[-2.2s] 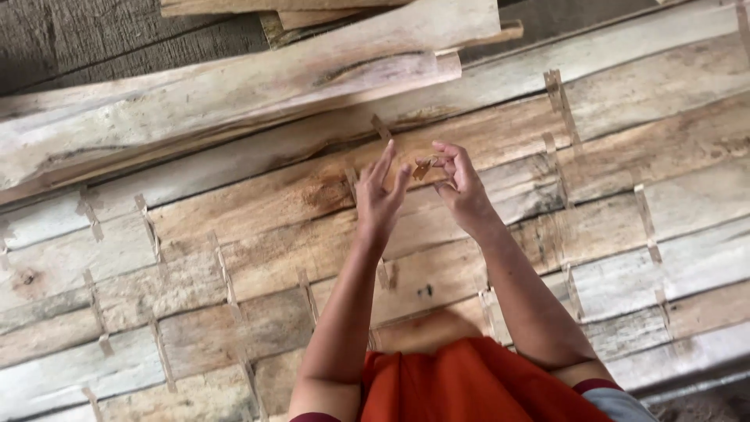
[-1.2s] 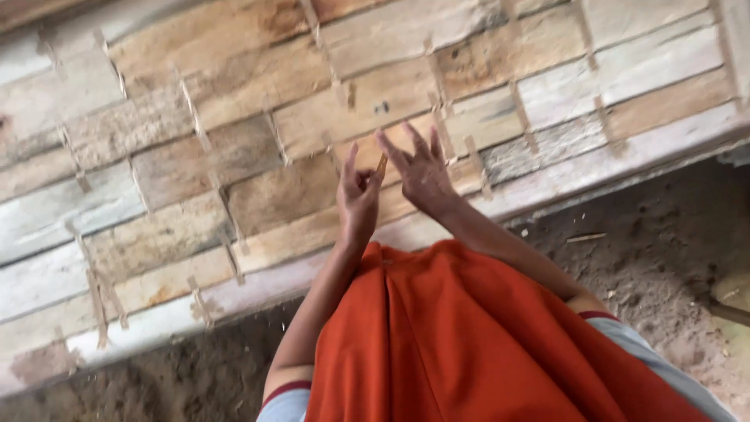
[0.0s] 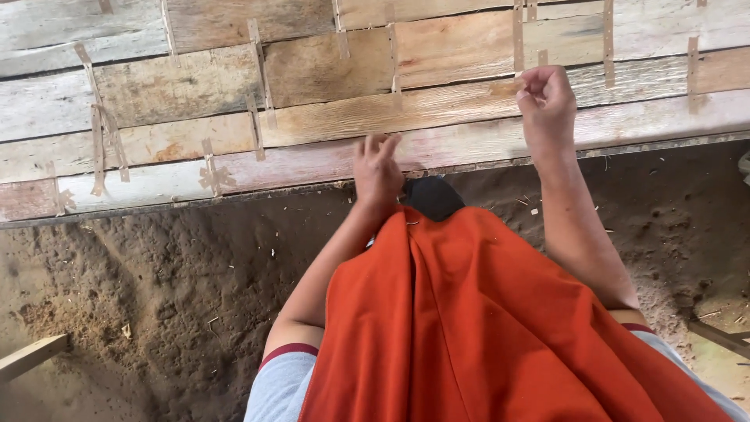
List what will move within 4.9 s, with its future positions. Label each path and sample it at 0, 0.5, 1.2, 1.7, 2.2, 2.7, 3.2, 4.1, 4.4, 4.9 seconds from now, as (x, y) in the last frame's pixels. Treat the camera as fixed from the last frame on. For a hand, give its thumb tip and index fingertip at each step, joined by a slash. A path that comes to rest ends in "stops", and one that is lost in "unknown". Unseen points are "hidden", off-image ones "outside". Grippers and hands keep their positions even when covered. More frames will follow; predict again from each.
short piece of brown paper tape: (511, 86) (416, 146) hidden hidden (479, 55) (452, 74) (396, 90) (275, 137) (252, 130) (212, 132)
left hand: (382, 158)/(398, 136) (391, 147)/(393, 145) (409, 134)/(395, 103) (409, 135)/(397, 101) (409, 134)/(396, 101) (403, 134)/(393, 100) (361, 140)/(359, 114) (242, 171)/(238, 149) (242, 171)/(233, 147) (205, 159)/(197, 136)
right hand: (521, 92)/(525, 82) (425, 147)/(421, 135) (474, 125)/(469, 83) (480, 114)/(476, 76) (486, 85)/(480, 56) (449, 83)/(445, 55) (399, 100)/(391, 74) (288, 146)/(274, 126) (267, 139)/(250, 119) (223, 132)/(202, 117)

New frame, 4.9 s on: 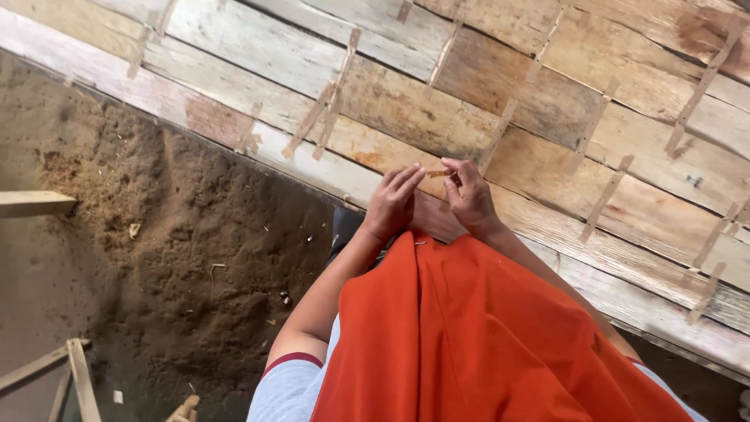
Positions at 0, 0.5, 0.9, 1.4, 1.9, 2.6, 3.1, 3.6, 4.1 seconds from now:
short piece of brown paper tape: (438, 173) (374, 142) (355, 134) (350, 130) (352, 129) (350, 115) (335, 106) (247, 46) (159, 16)
long strip of brown paper tape: (308, 121) (308, 121) (309, 121) (310, 122) (311, 123) (301, 126) (287, 91) (244, 61) (165, 31)
left hand: (411, 188)/(426, 171) (336, 126)/(344, 105) (322, 107)/(327, 70) (328, 90)/(325, 85) (307, 80)/(307, 65) (301, 82)/(309, 78) (286, 89)/(293, 69) (226, 50)/(239, 50) (140, 18)/(156, 8)
right hand: (446, 179)/(442, 159) (381, 148)/(381, 127) (357, 140)/(358, 119) (354, 137)/(356, 115) (357, 137)/(361, 117) (358, 125)/(363, 106) (344, 110)/(347, 91) (258, 49)/(261, 29) (171, 20)/outside

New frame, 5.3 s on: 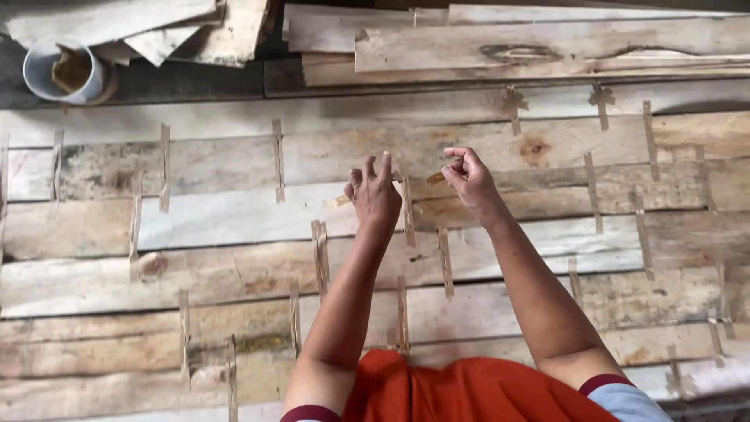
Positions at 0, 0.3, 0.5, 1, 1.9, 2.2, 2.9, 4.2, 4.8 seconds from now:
short piece of brown paper tape: (436, 178) (418, 134) (410, 125) stops
long strip of brown paper tape: (343, 199) (335, 160) (333, 158) (335, 156) (337, 156) (336, 156) (336, 154) (342, 162) (418, 319)
left hand: (389, 179)/(387, 158) (385, 134)/(378, 113) (388, 136)/(377, 114) (402, 134)/(380, 115) (403, 134)/(380, 116) (398, 132)/(380, 115) (386, 133)/(381, 113) (372, 130)/(378, 116) (417, 326)/(424, 321)
right hand: (446, 170)/(448, 152) (426, 118)/(421, 108) (407, 112)/(402, 103) (412, 117)/(405, 109) (401, 116)/(424, 111) (401, 119)/(424, 111) (403, 109)/(428, 104) (417, 213)/(410, 205) (433, 318)/(426, 316)

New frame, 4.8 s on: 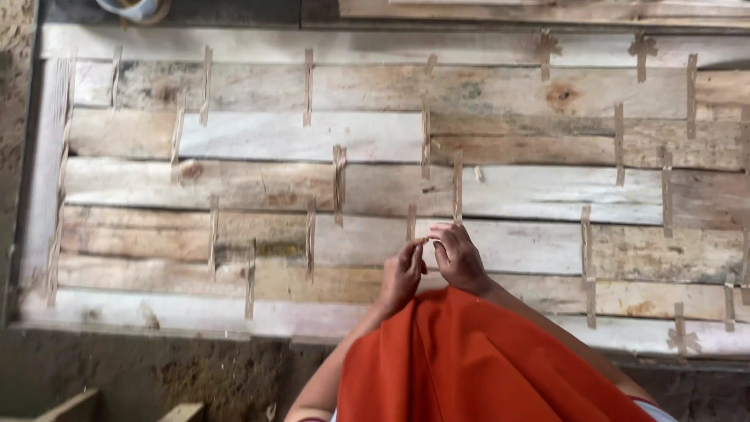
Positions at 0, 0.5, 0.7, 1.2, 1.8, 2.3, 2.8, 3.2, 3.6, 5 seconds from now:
long strip of brown paper tape: (422, 240) (405, 288) (376, 329) (346, 331) (250, 331) (250, 325) (241, 323) (241, 329) (249, 292) (310, 294)
left hand: (419, 246)/(427, 245) (413, 300)/(395, 274) (416, 303)/(400, 281) (386, 306)/(380, 284) (282, 307)/(276, 301) (285, 305)/(279, 296) (278, 304)/(272, 297) (280, 304)/(270, 300) (239, 296)/(249, 304) (279, 287)/(281, 275)
right hand: (436, 241)/(429, 237) (435, 314)/(429, 288) (440, 314)/(436, 291) (432, 304)/(428, 292) (321, 315)/(320, 306) (316, 323)/(318, 305) (316, 325)/(321, 307) (320, 324)/(325, 306) (295, 320)/(303, 309) (335, 304)/(336, 295)

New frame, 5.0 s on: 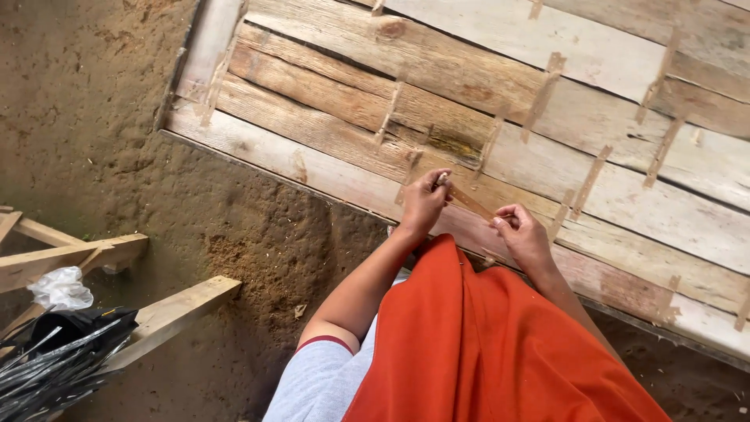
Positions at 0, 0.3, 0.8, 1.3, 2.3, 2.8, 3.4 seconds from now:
long strip of brown paper tape: (469, 202) (459, 191) (477, 180) stops
left hand: (448, 183)/(450, 172) (444, 196)/(453, 174) (526, 217)/(541, 207) (648, 281)/(661, 248) outside outside outside
right hand: (495, 219)/(496, 211) (521, 245)/(527, 234) (588, 296)/(597, 292) (632, 311)/(651, 316) outside (738, 332)/outside outside

